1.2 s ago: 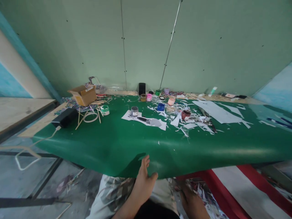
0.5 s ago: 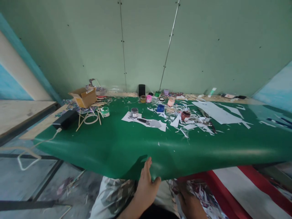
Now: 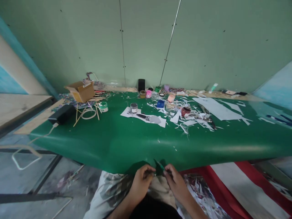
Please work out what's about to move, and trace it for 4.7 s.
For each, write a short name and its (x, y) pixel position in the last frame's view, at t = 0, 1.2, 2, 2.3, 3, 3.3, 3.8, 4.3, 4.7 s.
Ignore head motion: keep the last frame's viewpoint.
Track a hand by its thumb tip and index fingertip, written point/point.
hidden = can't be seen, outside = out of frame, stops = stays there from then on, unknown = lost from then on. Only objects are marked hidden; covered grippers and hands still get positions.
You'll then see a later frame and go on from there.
green craft knife: (161, 166) (154, 160) (163, 146) (163, 144) (163, 143) (162, 143) (162, 143) (161, 143) (152, 140)
left hand: (153, 174)/(155, 171) (145, 166)/(142, 157) (140, 157)/(141, 159) (136, 152)/(137, 156) (154, 143)/(156, 139) (154, 141)/(156, 137) (156, 142)/(158, 138) (155, 134)/(155, 135) (134, 125)/(132, 129)
right hand: (165, 170)/(164, 171) (153, 159)/(154, 163) (164, 148)/(164, 150) (165, 145)/(166, 149) (164, 144)/(165, 148) (164, 145)/(166, 149) (163, 144)/(165, 147) (163, 143)/(164, 146) (154, 141)/(155, 143)

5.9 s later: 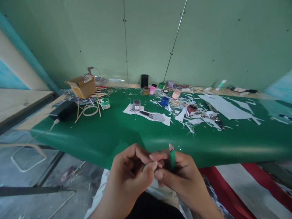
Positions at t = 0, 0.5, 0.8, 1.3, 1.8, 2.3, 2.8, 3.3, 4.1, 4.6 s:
green craft knife: (172, 158) (181, 157) (184, 160) (187, 160) (189, 160) (203, 162) (157, 134) (154, 134) (151, 134) hidden
left hand: (162, 164)/(148, 170) (160, 162)/(148, 154) (164, 163)/(151, 153) (160, 164)/(156, 156) (160, 163)/(161, 157) (175, 173)/(183, 173) (202, 211)/(202, 214) (200, 201)/(202, 205) (145, 137)/(146, 129) (162, 141)/(162, 134)
right hand: (152, 173)/(151, 159) (157, 170)/(166, 167) (161, 172)/(169, 168) (164, 173)/(171, 172) (166, 170)/(171, 171) (187, 163)/(195, 170) (159, 132)/(160, 136) (156, 132)/(156, 136) (150, 133)/(151, 136) (158, 135)/(156, 135)

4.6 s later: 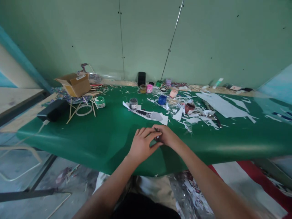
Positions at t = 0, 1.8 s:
left hand: (159, 142)/(160, 134) (131, 171)/(135, 175)
right hand: (156, 136)/(153, 135) (176, 168)/(170, 163)

